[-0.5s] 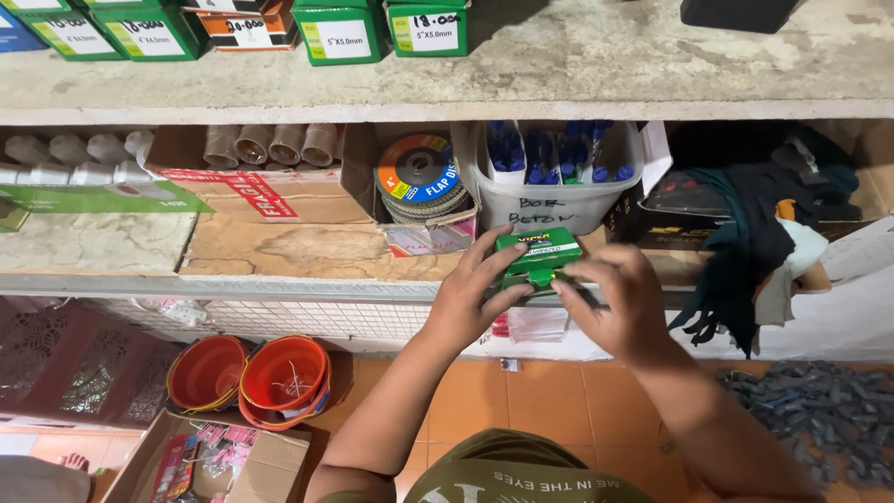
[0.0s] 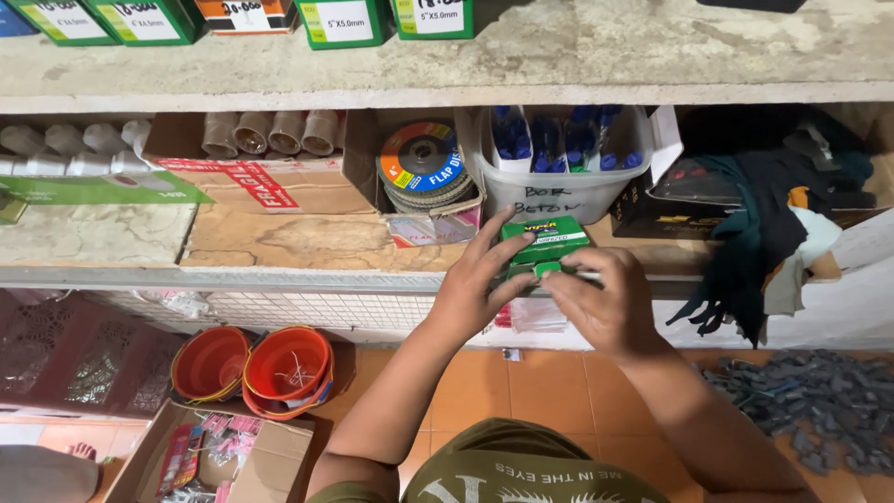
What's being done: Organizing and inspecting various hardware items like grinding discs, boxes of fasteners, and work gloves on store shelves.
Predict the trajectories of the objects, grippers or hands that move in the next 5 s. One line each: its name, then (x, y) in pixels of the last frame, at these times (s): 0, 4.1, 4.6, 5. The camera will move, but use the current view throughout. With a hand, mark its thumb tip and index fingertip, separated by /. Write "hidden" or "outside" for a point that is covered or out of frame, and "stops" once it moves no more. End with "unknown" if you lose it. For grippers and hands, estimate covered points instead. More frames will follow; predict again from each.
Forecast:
green Viper nail box: (546, 246) outside stops
right hand: (555, 282)/(544, 277) outside outside outside

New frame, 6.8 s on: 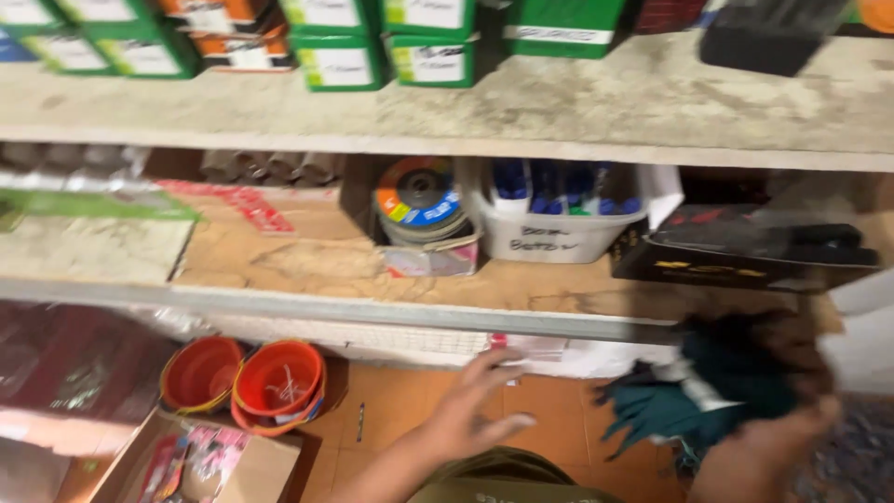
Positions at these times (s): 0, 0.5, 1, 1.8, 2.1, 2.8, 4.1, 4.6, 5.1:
dark teal cloth rag bundle: (705, 384) (539, 380) (529, 383) (464, 419) (497, 397) (433, 393) (471, 419) (464, 424) (459, 424)
left hand: (529, 423)/(521, 366) (533, 382)/(538, 379) (500, 387)/(508, 351) (449, 420)/(430, 320) (410, 419)/(327, 340) (422, 388)/(394, 334) (458, 442)/(469, 368) (458, 449)/(467, 366) (455, 441)/(458, 368)
right hand: (774, 383)/(771, 365) (550, 388)/(571, 358) (561, 400)/(552, 359) (476, 398)/(474, 370) (535, 361)/(510, 333) (435, 408)/(438, 379) (460, 438)/(466, 402) stops

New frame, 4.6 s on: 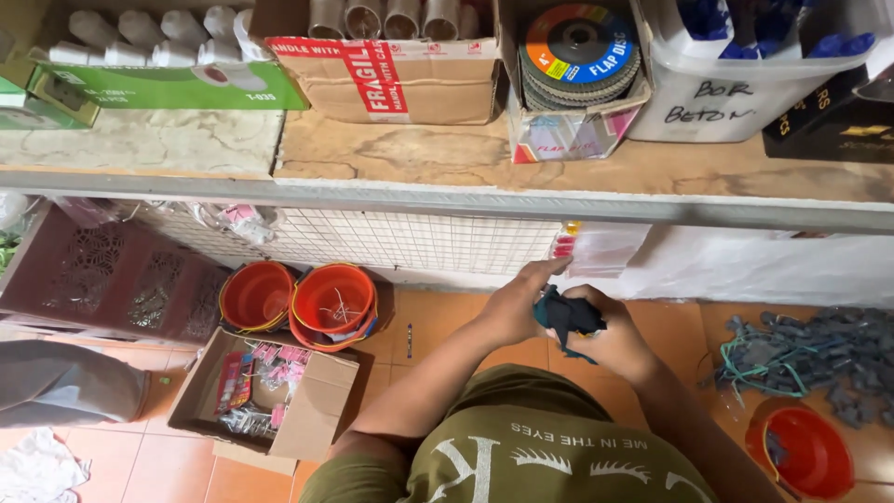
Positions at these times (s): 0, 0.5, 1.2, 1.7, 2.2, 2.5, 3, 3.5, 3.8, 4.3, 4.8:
dark teal cloth rag bundle: (567, 316) (563, 316) (587, 333) (589, 333) (596, 330) (633, 328) (718, 341) (733, 266) (751, 242) (739, 238) (730, 233)
white display hook with pink-tagged packets: (240, 221) (240, 221) (240, 221) (240, 221) (400, 268) (565, 285) (749, 130) (761, 140) (756, 138) (777, 131) (760, 138)
small green packet with pink price tag: hidden hidden hidden hidden hidden hidden (660, 163) (678, 166) (681, 164) (694, 168) (685, 170)
left hand: (558, 341)/(566, 260) (554, 333)/(555, 264) (336, 194)/(337, 182) (325, 203)/(336, 199) (368, 285)/(374, 301) (480, 292)/(482, 318) (621, 164)/(624, 192) (644, 173)/(652, 194) (653, 165)/(656, 188) (682, 206)/(677, 136) (680, 205)/(672, 150)
right hand: (559, 328)/(561, 300) (554, 327)/(561, 298) (574, 333)/(587, 302) (574, 330)/(580, 311) (593, 323)/(594, 303) (650, 312)/(636, 295) (743, 330)/(706, 304) (726, 272)/(730, 226) (718, 265)/(742, 204) (717, 250)/(713, 180) (706, 251)/(724, 174)

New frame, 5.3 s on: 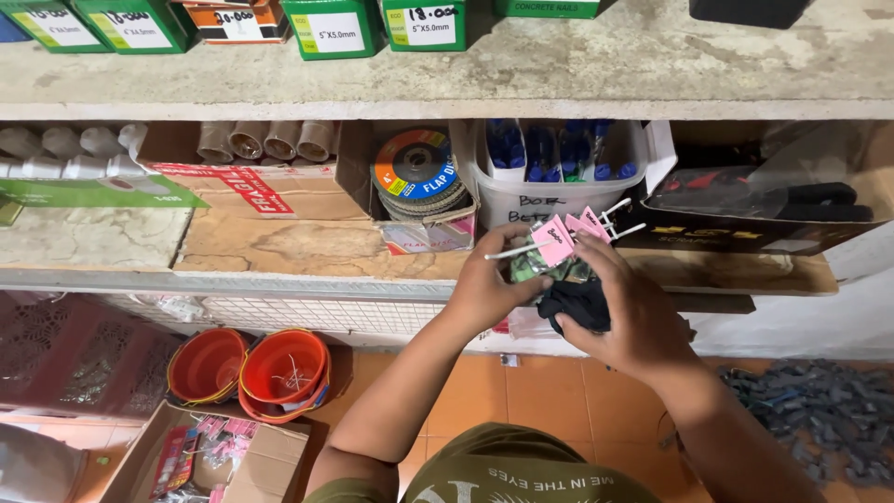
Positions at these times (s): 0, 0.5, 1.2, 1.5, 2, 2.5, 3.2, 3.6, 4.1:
dark teal cloth rag bundle: (576, 305) (572, 303) (553, 298) (571, 292) (575, 306) (616, 352) (599, 368) (629, 389) (634, 373)
white display hook with pink-tagged packets: (576, 235) (594, 232) (569, 234) (592, 235) (581, 243) stops
small green packet with pink price tag: (543, 253) (536, 256) (510, 266) (453, 276) (517, 313) (529, 318) (534, 335) (546, 351) (549, 365)
left hand: (551, 285)/(532, 231) (553, 289)/(538, 239) (531, 299)/(513, 242) (486, 297)/(457, 249) (509, 295)/(510, 295) (507, 302)/(520, 299) (509, 319)/(521, 322) (524, 329)/(543, 324) (534, 342)/(551, 349)
right hand: (560, 315)/(573, 248) (560, 307)/(560, 254) (542, 303)/(538, 253) (558, 295)/(562, 244) (567, 312)/(561, 262) (610, 352)/(622, 322) (591, 379)/(593, 340) (618, 392)/(614, 351) (639, 370)/(641, 340)

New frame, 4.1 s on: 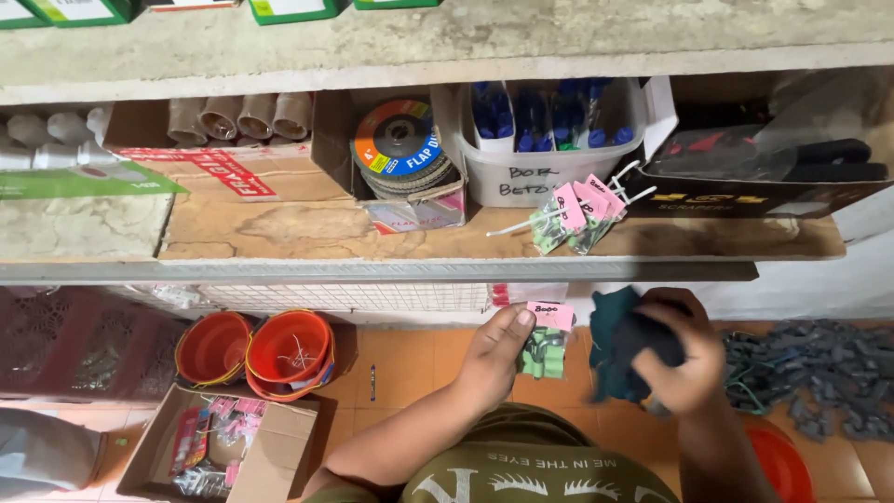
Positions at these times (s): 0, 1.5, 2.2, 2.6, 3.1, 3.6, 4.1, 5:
dark teal cloth rag bundle: (631, 344) (594, 355) (576, 358) (604, 362) (589, 306) (563, 304) (557, 300) (575, 299)
white display hook with pink-tagged packets: (578, 211) (578, 211) (578, 211) (578, 211) (578, 206) (565, 211) (552, 216) (569, 215)
small green packet with pink price tag: (545, 340) (406, 264) (355, 209) (342, 227) stops
small green packet with pink price tag: (557, 218) (557, 218) (557, 218) (557, 218) (556, 215) (542, 219) (532, 230) (516, 267)
left hand: (529, 316)/(547, 323) (377, 253)/(382, 248) (334, 210)/(333, 190) (451, 264)/(437, 259) (573, 246)/(545, 190) (557, 246)/(532, 192) (544, 255)/(522, 203) (526, 234)/(534, 227)
right hand: (637, 341)/(639, 310) (582, 343)/(582, 324) (560, 356)/(559, 329) (613, 343)/(607, 330) (571, 298)/(582, 203) (540, 296)/(557, 192) (538, 288)/(554, 192) (550, 291)/(560, 188)

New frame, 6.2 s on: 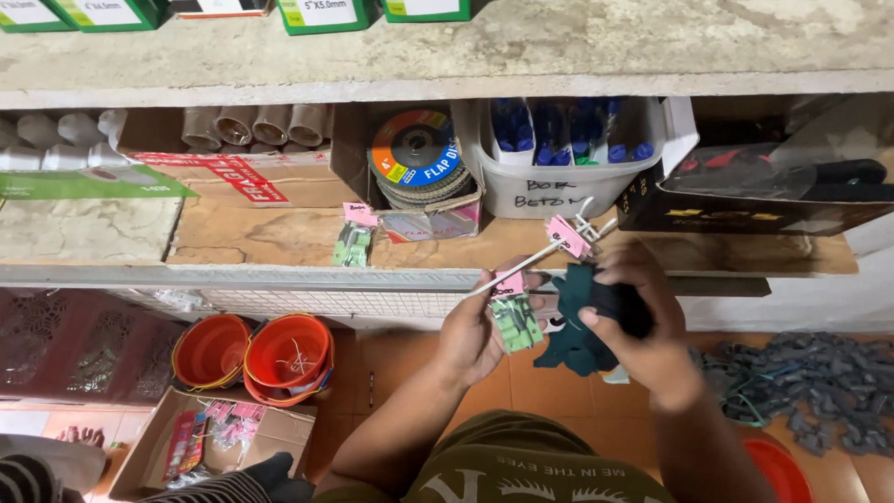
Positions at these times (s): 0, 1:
dark teal cloth rag bundle: (594, 319) (547, 325)
small green packet with pink price tag: (513, 312) (526, 279)
left hand: (491, 272)/(524, 262) (505, 257)/(542, 247)
right hand: (576, 305)/(596, 276) (545, 345)/(539, 311)

